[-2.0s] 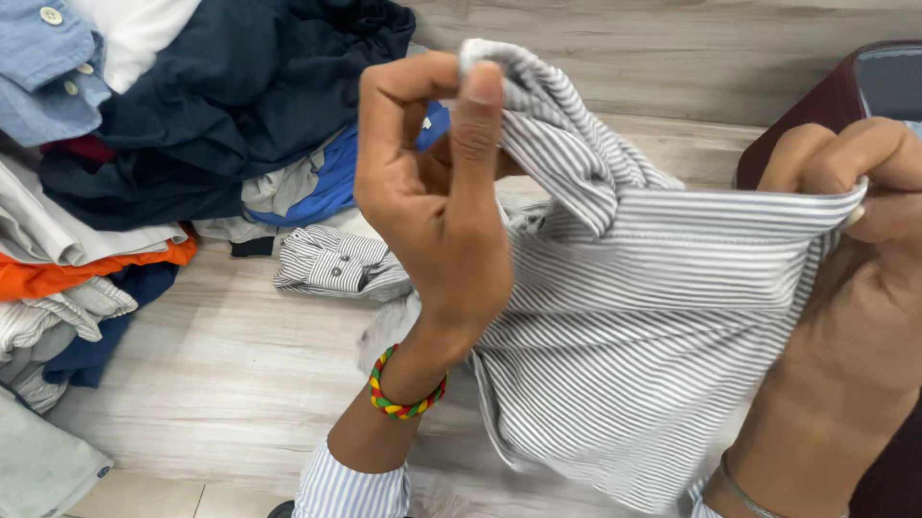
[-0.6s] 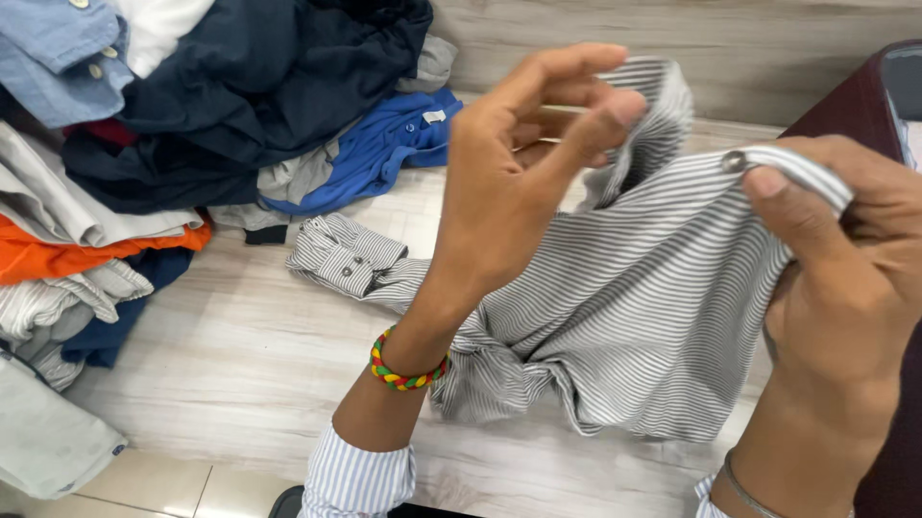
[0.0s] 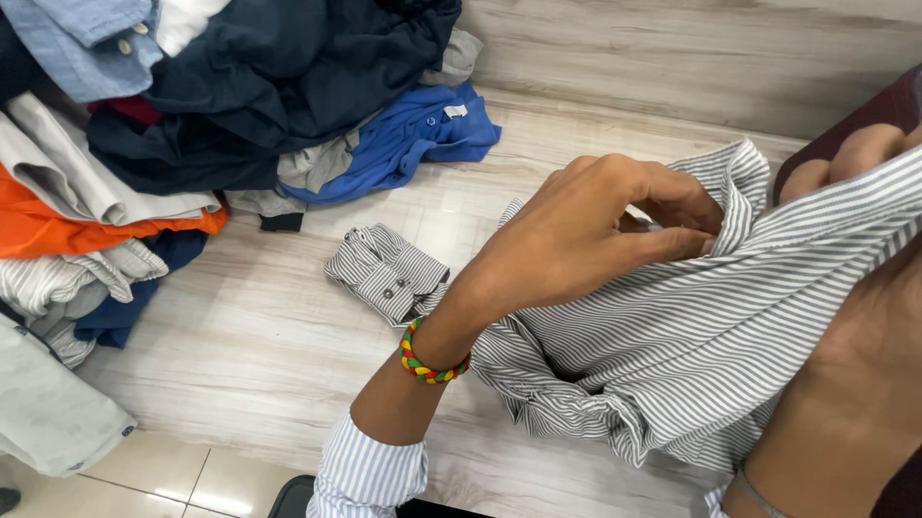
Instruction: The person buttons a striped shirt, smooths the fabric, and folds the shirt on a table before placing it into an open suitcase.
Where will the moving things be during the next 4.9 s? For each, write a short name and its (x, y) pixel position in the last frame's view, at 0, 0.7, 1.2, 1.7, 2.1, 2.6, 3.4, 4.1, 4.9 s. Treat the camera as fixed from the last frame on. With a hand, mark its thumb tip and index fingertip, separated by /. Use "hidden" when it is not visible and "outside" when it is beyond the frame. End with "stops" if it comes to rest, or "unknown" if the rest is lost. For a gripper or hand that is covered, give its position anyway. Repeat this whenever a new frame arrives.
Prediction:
grey and white striped shirt: (663, 324) (657, 343) (659, 327) (658, 329) (641, 320) (639, 315) (639, 325) (619, 290) (629, 301)
left hand: (707, 243)/(714, 226) (707, 208)/(710, 204) (712, 190)/(718, 169) (728, 199)/(699, 175) (705, 174)/(702, 191) (687, 168)/(702, 178) (705, 187)/(706, 196) (573, 66)/(581, 83) (692, 130)/(668, 112)
right hand: (891, 211)/(862, 213) (848, 214)/(829, 197) (720, 236)/(743, 206) (706, 196)/(739, 196) (699, 207)/(722, 181) (720, 221)/(764, 203) (700, 209)/(733, 199) (762, 193)/(765, 182) (703, 181)/(700, 153)

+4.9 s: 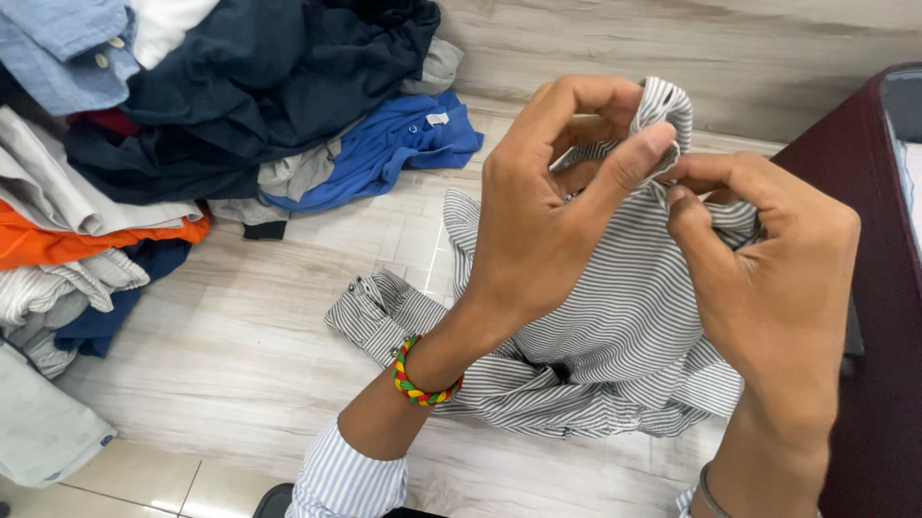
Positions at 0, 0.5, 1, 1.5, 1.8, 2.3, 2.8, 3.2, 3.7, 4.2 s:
grey and white striped shirt: (605, 309) (606, 307) (604, 312) (596, 320) (584, 324) (611, 329) (581, 294) (601, 302) (598, 299) (584, 296)
left hand: (661, 139)/(638, 120) (654, 169)/(620, 87) (671, 157)/(630, 100) (661, 180)/(638, 86) (643, 185)/(628, 96) (674, 225)/(694, 143) (587, 373)/(565, 315) (578, 379)/(544, 324) (580, 385)/(546, 332) (567, 383)/(529, 327)
right hand: (676, 188)/(673, 160) (670, 174)/(666, 147) (659, 173)/(670, 156) (643, 196)/(643, 189) (647, 223)/(640, 210) (658, 239)/(668, 232) (597, 379)/(595, 358) (590, 385)/(586, 366) (590, 384)/(585, 369) (579, 386)/(582, 374)

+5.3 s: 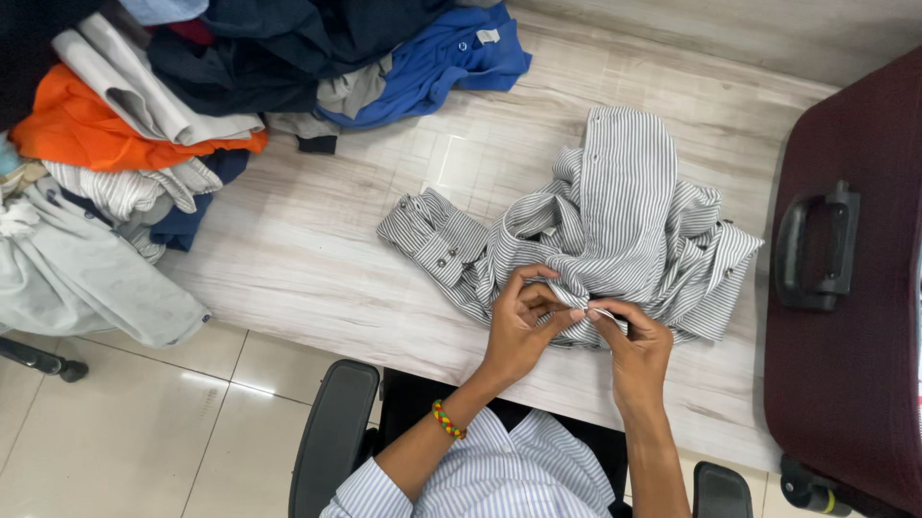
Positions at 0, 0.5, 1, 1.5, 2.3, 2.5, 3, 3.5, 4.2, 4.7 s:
grey and white striped shirt: (605, 237) (608, 241) (614, 236) (612, 238) (617, 243) (613, 245) (613, 233) (592, 256) (619, 239) (594, 265)
left hand: (578, 315)/(559, 274) (574, 319)/(554, 279) (566, 306)/(548, 269) (488, 265)/(468, 231) (486, 302)/(487, 282) (486, 302)/(481, 289) (440, 275)/(440, 253) (523, 320)/(479, 242) (486, 256)/(497, 231) (494, 304)/(465, 247)
right hand: (591, 316)/(593, 302) (578, 332)/(585, 315) (588, 328)/(591, 314) (626, 312)/(628, 304) (509, 309)/(520, 265) (518, 294)/(519, 274) (558, 321)/(557, 306) (616, 340)/(635, 345) (622, 332)/(780, 240) (701, 337)/(721, 323)

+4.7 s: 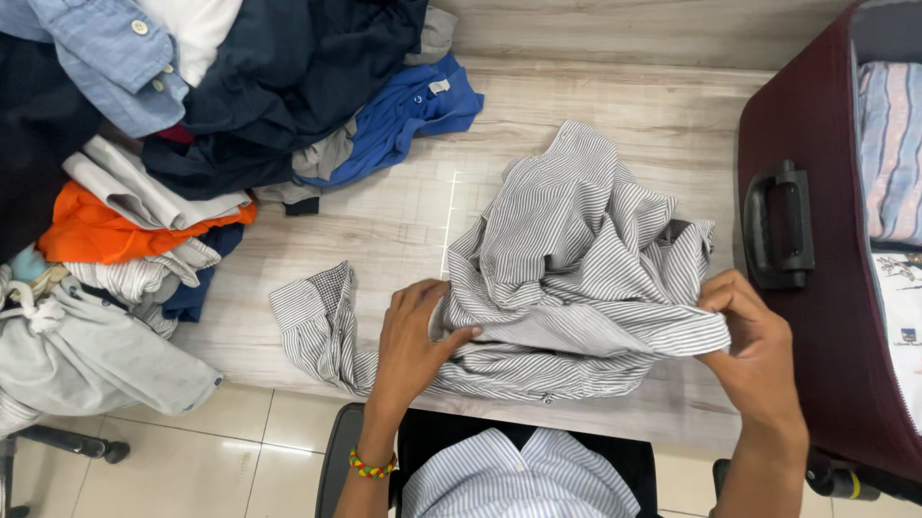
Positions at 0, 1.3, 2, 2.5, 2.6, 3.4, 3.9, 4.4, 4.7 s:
grey and white striped shirt: (562, 281) (578, 291) (616, 303) (640, 308) (634, 313) (603, 307) (601, 296) stops
left hand: (479, 332)/(444, 283) (519, 357)/(515, 328) (535, 343)/(541, 324) (596, 468)/(602, 436) (614, 457)/(620, 415) (587, 342)/(594, 323) (587, 353)/(580, 343) stops
right hand: (673, 331)/(687, 315) (606, 427)/(609, 390) (687, 445)/(665, 410) (724, 327)/(752, 297) (725, 323)/(754, 305) (668, 382)/(656, 349) (603, 360)/(607, 336) (606, 358)/(597, 336) (603, 360)/(592, 340)

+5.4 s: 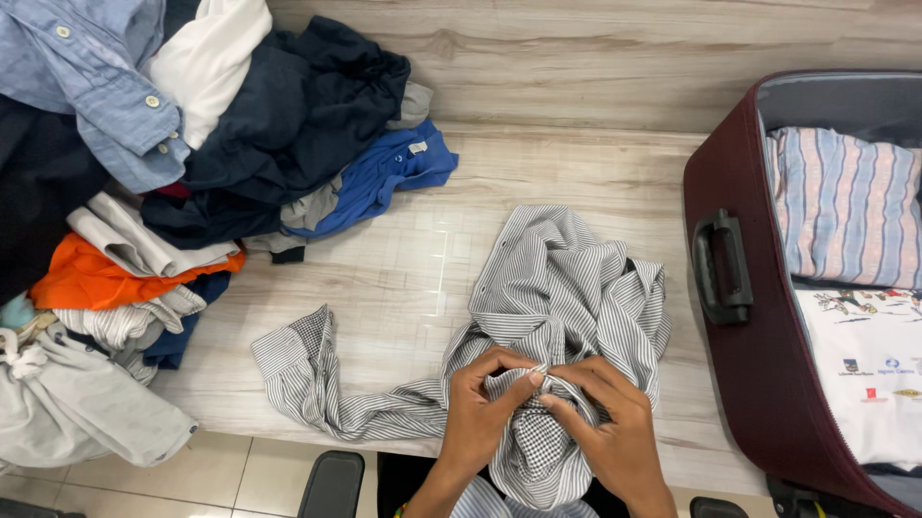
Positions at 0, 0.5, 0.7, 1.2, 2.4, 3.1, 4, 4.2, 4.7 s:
grey and white striped shirt: (556, 328) (558, 326) (558, 327) (556, 329) (575, 331) (641, 398) (479, 313) (465, 317) (458, 309)
left hand: (538, 377)/(540, 374) (542, 377)/(539, 375) (537, 371)/(540, 372) (497, 341)/(499, 345) (559, 423)/(520, 328) (553, 357)/(532, 309) (434, 365)/(402, 300) (430, 359)/(405, 296) (325, 322)/(348, 269)
right hand: (546, 397)/(549, 370) (551, 389)/(547, 368) (550, 389)/(548, 366) (556, 388)/(564, 369) (515, 462)/(567, 335) outside/(802, 423) (621, 338)/(723, 304) (544, 369)/(595, 275) (570, 366)/(580, 323)

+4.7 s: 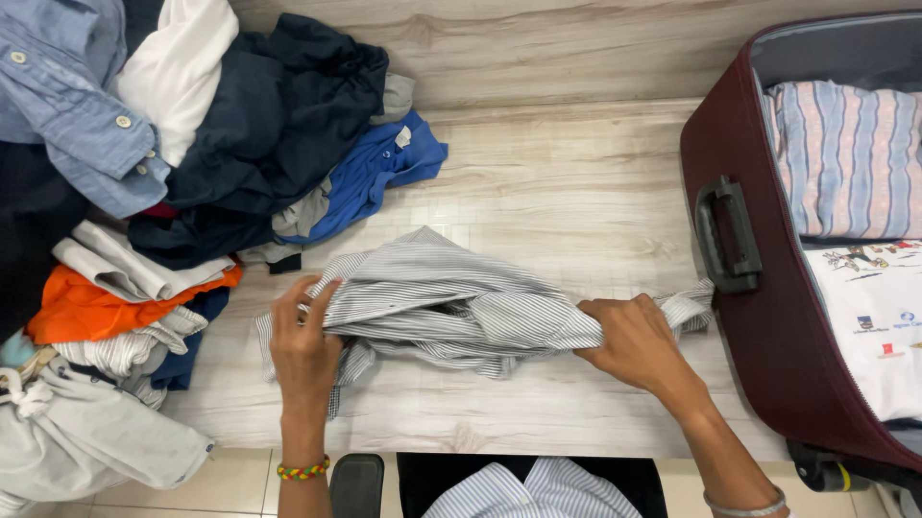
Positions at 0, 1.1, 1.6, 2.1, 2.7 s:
grey and white striped shirt: (454, 305) (512, 364) (540, 348) (444, 246) (133, 32)
left hand: (323, 330)/(339, 276) (430, 289)/(434, 289) (482, 390)/(441, 301) (429, 345)/(370, 277) (137, 78)/outside
right hand: (573, 352)/(580, 308) (571, 396)/(577, 321) (562, 366)/(567, 314) (514, 398)/(519, 310) (510, 383)/(520, 325)

